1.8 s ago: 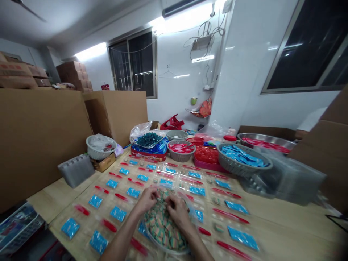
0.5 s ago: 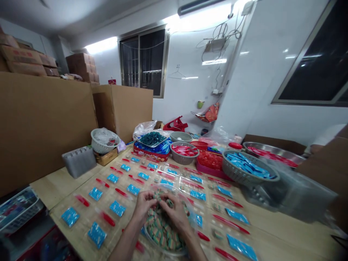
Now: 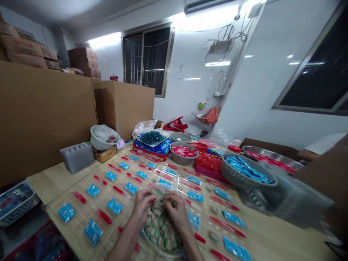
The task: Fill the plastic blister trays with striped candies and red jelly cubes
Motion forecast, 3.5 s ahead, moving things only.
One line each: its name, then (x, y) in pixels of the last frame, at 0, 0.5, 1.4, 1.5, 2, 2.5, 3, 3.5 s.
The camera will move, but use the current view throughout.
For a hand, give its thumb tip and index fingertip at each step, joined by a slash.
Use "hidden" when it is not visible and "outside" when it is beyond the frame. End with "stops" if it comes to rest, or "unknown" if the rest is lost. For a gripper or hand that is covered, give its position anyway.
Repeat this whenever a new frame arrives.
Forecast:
handful of striped candies: (153, 198) (153, 197) (156, 202) (156, 201) (160, 200) (164, 204) stops
left hand: (156, 196)/(154, 195) (158, 198)/(155, 198) (159, 198)/(157, 201) (158, 198)/(157, 201) (161, 205)/(163, 203) (164, 207)/(169, 206) (162, 209)/(166, 205) (166, 208)/(162, 200)
right hand: (167, 200)/(163, 200) (166, 198)/(164, 198) (159, 203)/(158, 204) (160, 204)/(158, 205) (164, 200)/(163, 199) (168, 203)/(166, 204) (168, 204)/(166, 206) (168, 205)/(164, 204)

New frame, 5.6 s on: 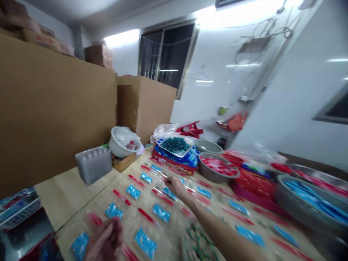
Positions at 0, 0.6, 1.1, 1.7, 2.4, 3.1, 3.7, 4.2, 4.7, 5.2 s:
handful of striped candies: hidden hidden hidden (209, 246) (212, 254) (215, 258) (216, 258) (205, 252) (217, 257) outside
left hand: (113, 220)/(112, 215) (204, 250)/(207, 245) (196, 243)/(201, 248) (216, 248)/(210, 246) (217, 255)/(212, 251) outside/(212, 252) (219, 260)/(212, 252) (214, 257)/(211, 252) outside outside
right hand: (167, 182)/(164, 186) outside (227, 259)/(219, 255) (220, 260)/(221, 260) outside (226, 260)/(218, 256) outside/(226, 260) outside outside outside

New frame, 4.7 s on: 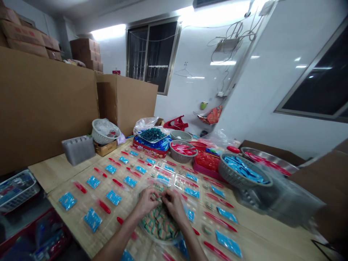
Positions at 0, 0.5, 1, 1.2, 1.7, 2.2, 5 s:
handful of striped candies: (158, 196) (159, 199) (159, 198) (158, 197) (158, 198) (160, 197) (125, 169)
left hand: (158, 203)/(159, 199) (154, 205)/(161, 200) (156, 203)/(159, 199) (157, 203)/(160, 200) (158, 202)/(159, 201) (163, 203)/(162, 197) (153, 215)/(155, 213)
right hand: (164, 198)/(162, 200) (165, 206)/(160, 201) (162, 203)/(159, 201) (160, 197)/(159, 200) (164, 205)/(157, 200) (163, 200)/(163, 197) (126, 170)/(123, 171)

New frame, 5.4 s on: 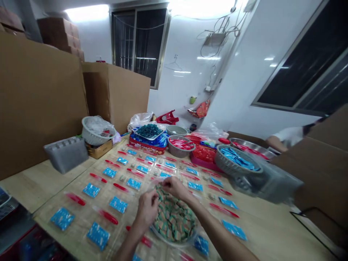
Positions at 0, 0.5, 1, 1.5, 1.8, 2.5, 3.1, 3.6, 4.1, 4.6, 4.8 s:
handful of striped candies: hidden hidden (162, 194) (165, 198) (169, 200) (168, 200) (162, 195) (165, 201) stops
left hand: (157, 200)/(162, 200) (162, 198)/(164, 197) (167, 194)/(161, 192) (167, 195)/(162, 192) (170, 198)/(165, 198) (170, 202)/(167, 201) (166, 195)/(162, 195) (165, 207)/(169, 204) (169, 203)/(166, 198) (170, 202)/(168, 198) (169, 198)/(166, 196)
right hand: (164, 188)/(161, 189) (174, 205)/(168, 200) (177, 196)/(177, 198) (174, 197)/(168, 193) (172, 197)/(168, 199) (172, 200)/(167, 202) (175, 203)/(170, 205) (172, 203)/(169, 207) (174, 200)/(169, 197) (168, 200)/(168, 199) (168, 199)/(166, 198)

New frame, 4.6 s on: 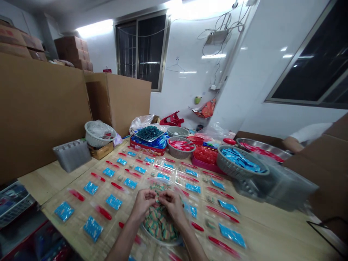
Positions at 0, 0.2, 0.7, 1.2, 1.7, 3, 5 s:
handful of striped candies: (157, 197) (156, 196) (155, 194) (157, 194) (162, 194) (161, 192) (116, 155)
right hand: (158, 198)/(158, 198) (159, 198)/(158, 197) (160, 203)/(158, 204) (159, 197)/(157, 195) (168, 199)/(163, 196) (164, 194)/(161, 194) (115, 158)/(115, 155)

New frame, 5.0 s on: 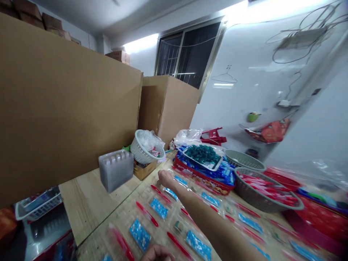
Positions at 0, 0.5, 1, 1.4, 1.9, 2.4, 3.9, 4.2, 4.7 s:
right hand: (159, 182)/(159, 178) (158, 178)/(160, 176) (183, 188)/(180, 189) outside outside outside outside outside outside

